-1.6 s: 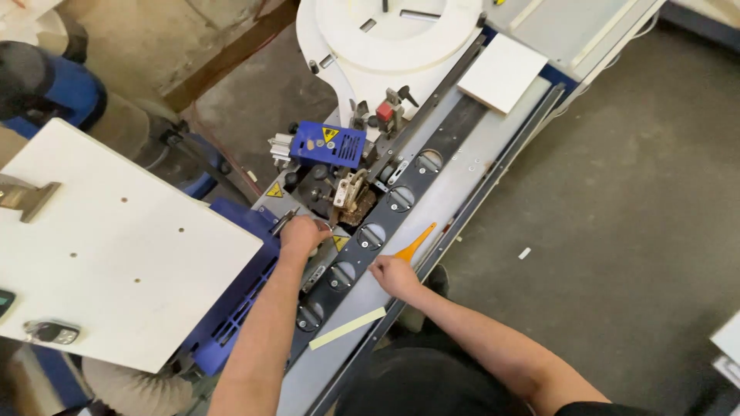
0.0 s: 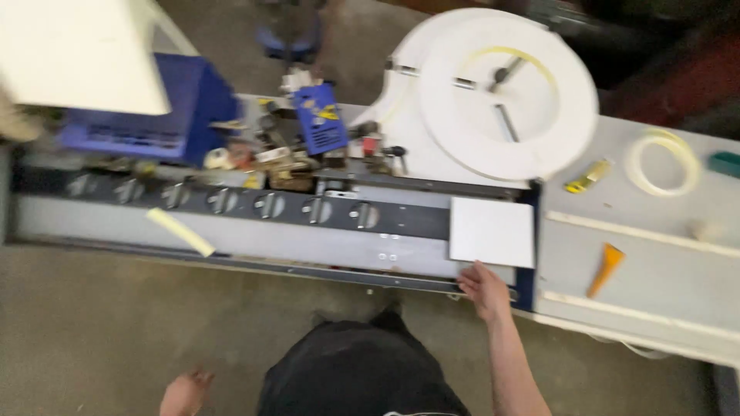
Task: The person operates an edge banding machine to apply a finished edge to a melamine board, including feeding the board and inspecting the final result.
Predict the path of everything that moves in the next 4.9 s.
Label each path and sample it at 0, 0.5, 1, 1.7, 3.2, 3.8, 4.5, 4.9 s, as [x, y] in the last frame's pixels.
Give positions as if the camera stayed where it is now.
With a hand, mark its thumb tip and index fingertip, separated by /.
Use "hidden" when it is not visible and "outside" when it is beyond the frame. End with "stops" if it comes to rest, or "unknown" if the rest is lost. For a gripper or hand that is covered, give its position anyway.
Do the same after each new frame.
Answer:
pale yellow edge band strip: [180, 232] [180, 232] [189, 232] [209, 241] hidden hidden hidden hidden
left hand: [203, 377]/[201, 386] outside unknown
right hand: [479, 263]/[472, 266] [458, 256]/[452, 261] [202, 251]/[225, 259] [199, 228]/[196, 227] [296, 251]/[299, 254] [292, 251]/[295, 253] stops

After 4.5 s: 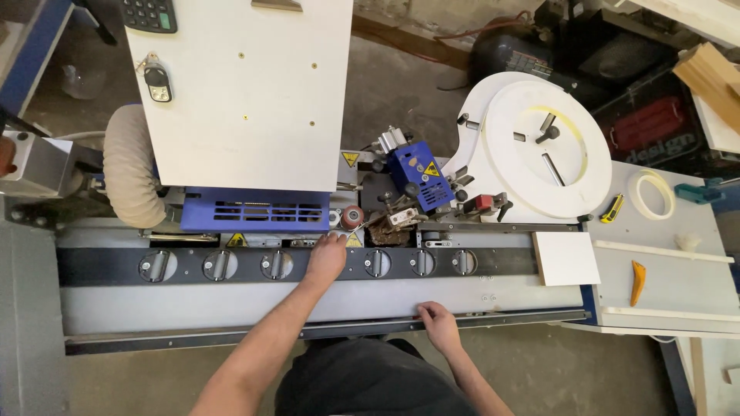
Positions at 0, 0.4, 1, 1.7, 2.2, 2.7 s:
left hand: [338, 247]/[342, 241] [336, 246]/[342, 239] [338, 247]/[344, 239] [345, 244]/[347, 237] [348, 239]/[345, 242] [352, 234]/[349, 238]

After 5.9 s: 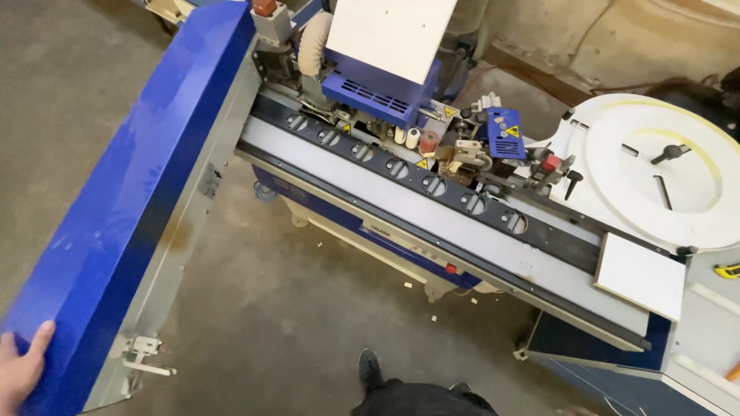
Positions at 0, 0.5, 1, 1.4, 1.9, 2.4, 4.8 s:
long blue machine cover: [141, 208] [205, 223] [351, 216] [401, 192] [477, 253] [476, 276] [311, 222]
left hand: [47, 323]/[21, 339] [244, 408]/[183, 388] outside/[428, 364] [514, 341]/[523, 305] [553, 302]/[552, 266] [582, 346]/[582, 313] unknown

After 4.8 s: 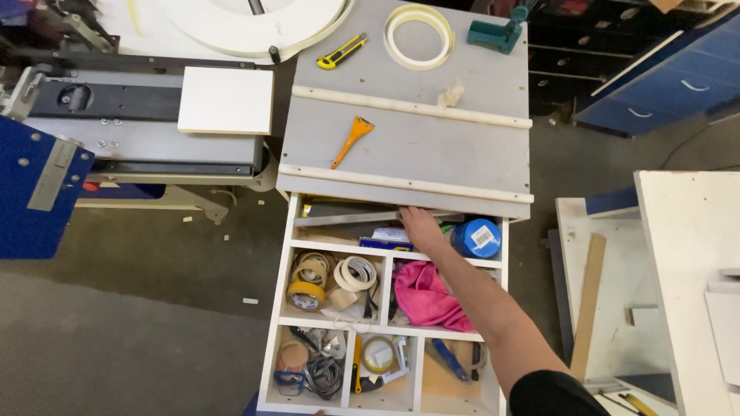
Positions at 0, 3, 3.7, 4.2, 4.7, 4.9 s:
long blue machine cover: [37, 191] [37, 191] [37, 191] [37, 191] outside outside
white melamine board: [225, 101] [225, 101] [216, 98] [217, 114] [209, 107] [199, 99]
long metal bar: [370, 217] [161, 73] [153, 73] stops
right hand: [404, 220]/[401, 210] [147, 72]/[153, 73] [222, 92]/[257, 90] [243, 112]/[263, 128] [245, 118]/[250, 128] [237, 113]/[243, 120]

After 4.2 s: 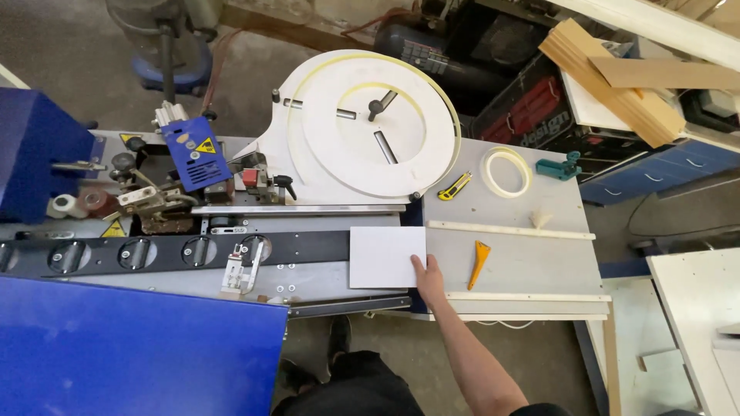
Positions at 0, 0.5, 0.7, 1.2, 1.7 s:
long blue machine cover: [127, 352] [79, 320] [53, 306] [56, 281] [18, 292]
white melamine board: [387, 257] [382, 252] [380, 249] [376, 242] [372, 247]
right hand: [412, 255]/[418, 262] [412, 259]/[409, 264] [411, 258]/[407, 259] [385, 231]/[384, 237] [310, 181]/[295, 184]

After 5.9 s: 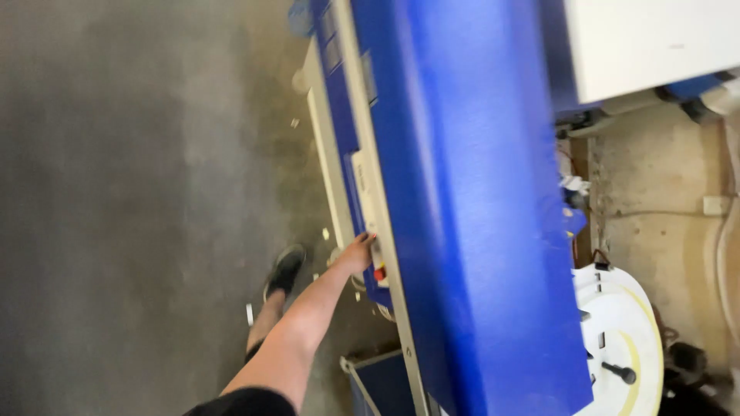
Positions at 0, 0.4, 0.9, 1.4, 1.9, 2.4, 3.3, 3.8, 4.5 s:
white melamine board: hidden outside outside outside outside outside [696, 390] [689, 348] [689, 348]
left hand: [369, 257]/[369, 250] [300, 248]/[298, 242] [478, 226]/[493, 188] [507, 235]/[522, 203] [507, 239]/[518, 202] stops

